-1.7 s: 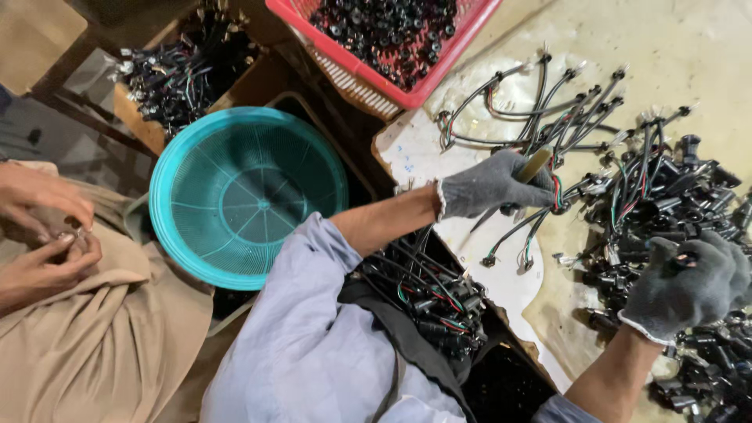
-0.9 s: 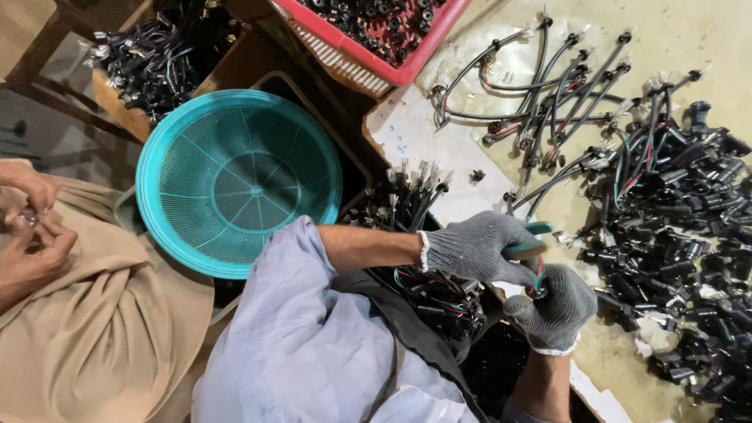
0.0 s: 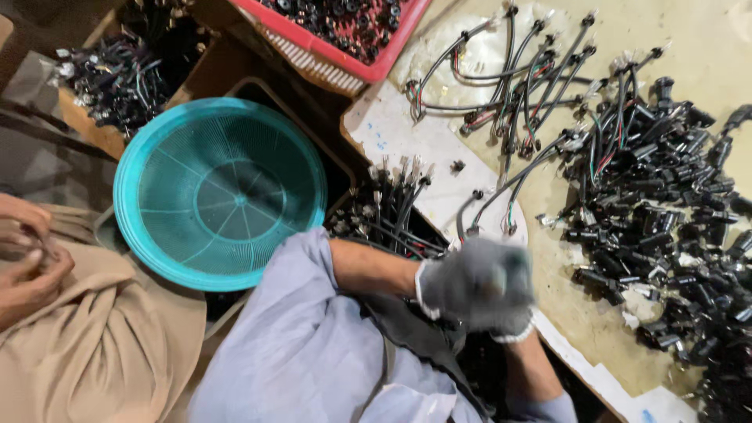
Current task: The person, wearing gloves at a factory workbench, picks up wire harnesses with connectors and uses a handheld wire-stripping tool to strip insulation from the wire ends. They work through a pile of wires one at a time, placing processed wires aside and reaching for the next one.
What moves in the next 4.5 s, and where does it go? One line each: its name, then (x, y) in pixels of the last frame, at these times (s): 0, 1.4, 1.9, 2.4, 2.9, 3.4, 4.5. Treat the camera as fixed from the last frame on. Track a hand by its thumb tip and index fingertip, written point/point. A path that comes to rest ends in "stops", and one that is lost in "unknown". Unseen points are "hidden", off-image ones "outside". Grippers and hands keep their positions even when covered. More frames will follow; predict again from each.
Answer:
teal-handled pliers: (505, 276) (465, 223) (469, 243) (494, 243) (484, 257) (442, 260) (485, 220)
black wire harness: (519, 174) (523, 190) (525, 198) (525, 214) (526, 244) (484, 232) hidden
black plastic socket: hidden hidden (641, 285) (507, 289) (494, 298) hidden hidden
left hand: (523, 311)/(512, 304) (470, 248)/(460, 238) (467, 249)/(473, 245) (493, 267)/(512, 255) (484, 282)/(511, 270) (444, 302)/(448, 289) (477, 227)/(484, 222)
right hand: (459, 275)/(471, 264) (586, 283)/(599, 277) (653, 298)/(649, 282) (481, 286)/(507, 263) (461, 305)/(491, 274) (432, 299)/(449, 284) (599, 298)/(620, 310)

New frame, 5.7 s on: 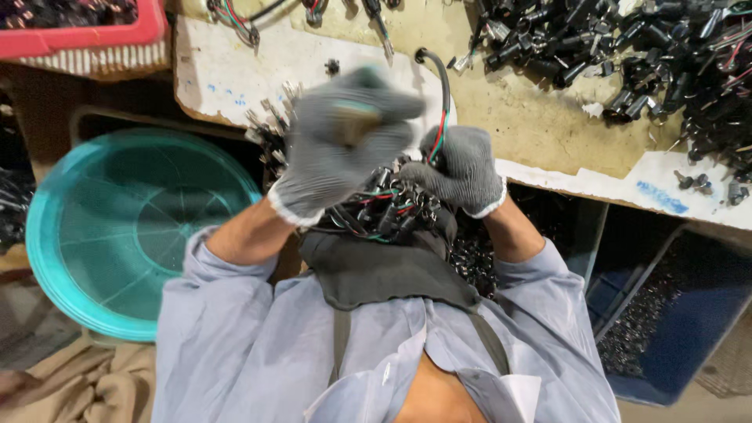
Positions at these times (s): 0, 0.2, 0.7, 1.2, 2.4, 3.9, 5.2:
teal-handled pliers: (358, 108) (358, 157) (362, 94) (364, 42) (354, 80) (412, 240) (329, 55)
black wire harness: (445, 100) (426, 105) (359, 180) hidden hidden hidden hidden
black wire harness: hidden hidden hidden outside (344, 27) (378, 118) hidden
left hand: (395, 141)/(403, 120) (399, 180)/(402, 162) unknown
right hand: (402, 177)/(426, 158) (402, 204)/(404, 175) (387, 226)/(386, 186) outside (462, 138)/(459, 142) (392, 199)/(395, 170) (521, 73)/(539, 66)

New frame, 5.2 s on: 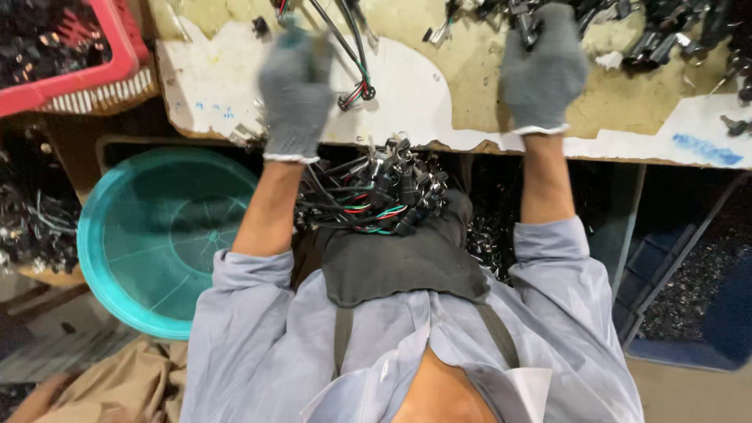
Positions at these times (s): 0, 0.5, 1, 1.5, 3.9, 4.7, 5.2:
teal-handled pliers: (301, 49) (327, 96) (350, 84) (330, 119) (369, 80) (369, 129) (420, 306)
black wire harness: (356, 41) (356, 41) (363, 24) hidden (358, 36) (356, 82) (310, 164)
black plastic socket: (526, 26) (535, 51) (390, 45) (422, 143) hidden hidden hidden
left hand: (333, 46)/(329, 40) (334, 107)/(337, 93) (367, 113)/(356, 92) (374, 144)/(372, 110) (372, 93)/(372, 84) (384, 143)/(381, 123) (443, 267)/(448, 249)
right hand: (518, 29)/(537, 18) (550, 56)/(522, 32) (385, 48)/(395, 36) (387, 170)/(405, 126) outside (386, 177)/(394, 129) (379, 224)/(368, 172)

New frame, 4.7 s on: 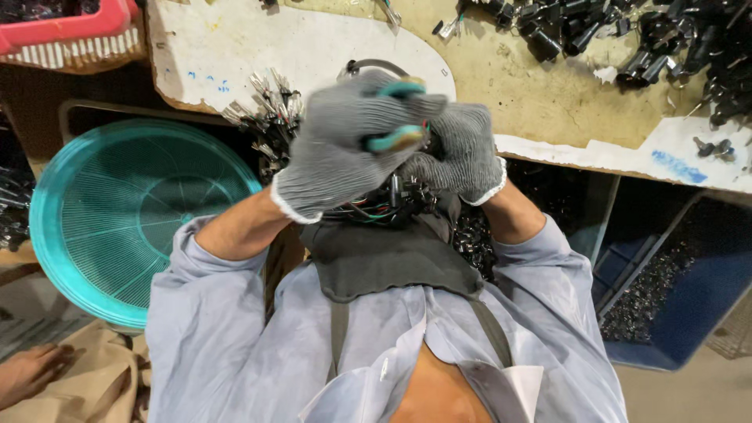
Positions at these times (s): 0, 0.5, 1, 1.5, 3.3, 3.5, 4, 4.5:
teal-handled pliers: (397, 115) (435, 299) (389, 150) (363, 64) outside (331, 49) (331, 45) (301, 20)
black wire harness: (385, 66) (326, 147) hidden hidden hidden hidden hidden hidden
black wire harness: hidden hidden hidden (377, 26) (385, 102) (410, 108) (410, 108) (388, 82)
black plastic socket: hidden hidden hidden outside hidden (461, 32) (461, 32) hidden
black plastic socket: hidden hidden hidden hidden hidden hidden (519, 22) (437, 136)
left hand: (411, 132)/(411, 111) (460, 261)/(468, 244) outside (361, 78)/(361, 62) outside (336, 53)/(330, 50) (337, 57)/(343, 48) (352, 44)/(353, 14)
right hand: (398, 169)/(407, 121) (381, 216)/(375, 163) (475, 25)/(488, 4) (537, 4)/outside (415, 129)/(446, 59) (460, 98)/(471, 62) (523, 34)/(532, 25) (415, 137)/(432, 119)

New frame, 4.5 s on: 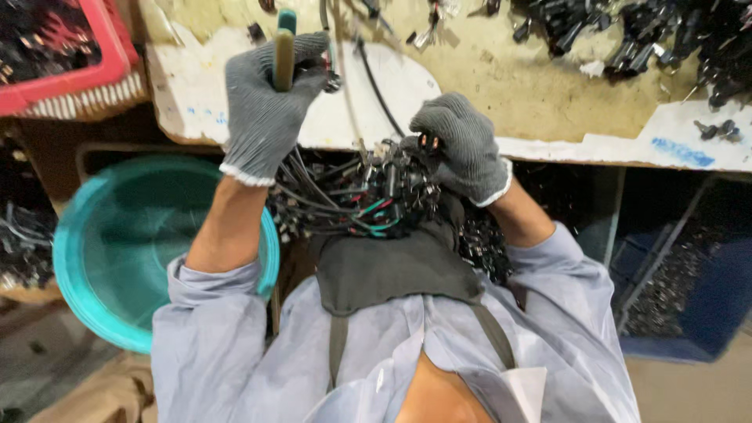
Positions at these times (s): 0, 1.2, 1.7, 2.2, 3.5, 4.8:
teal-handled pliers: (284, 49) hidden (316, 63) (340, 80) (346, 125) (367, 103)
black wire harness: (327, 35) (334, 99) (367, 123) (363, 115) stops
black wire harness: hidden hidden (332, 29) (339, 22) (385, 87) hidden
black plastic socket: hidden hidden hidden (537, 10) (425, 155) hidden
right hand: (408, 148)/(422, 129) (386, 207)/(376, 163) (391, 169)/(383, 133) (541, 15)/outside (402, 198)/(417, 141) (381, 242)/(369, 199)

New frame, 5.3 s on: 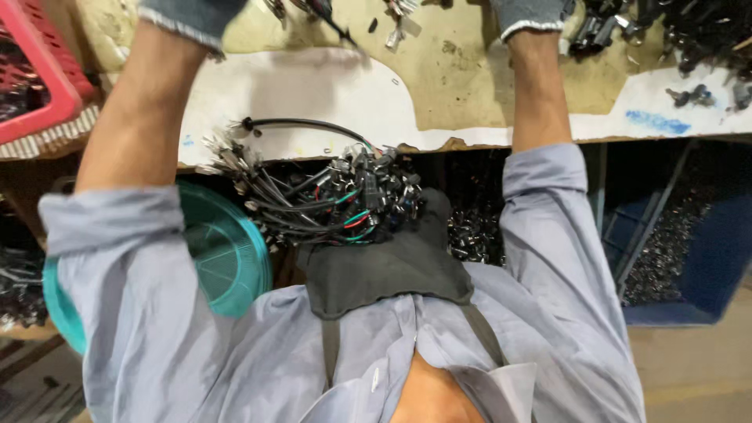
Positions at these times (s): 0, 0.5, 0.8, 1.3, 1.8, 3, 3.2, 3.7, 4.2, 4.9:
teal-handled pliers: (305, 71) (290, 42) (335, 85) (371, 45) (332, 36) (312, 83) (343, 115) (266, 204) (145, 121) (362, 106)
black wire harness: hidden (342, 42) (346, 37) (363, 72) (365, 58) (335, 57) (380, 88) (354, 121) (309, 142) hidden
black wire harness: hidden hidden hidden hidden hidden hidden (302, 61) (302, 61) (302, 61) (333, 66)
black plastic socket: hidden (516, 10) (405, 84) (439, 92) (470, 101) (417, 130) (398, 150) hidden hidden hidden

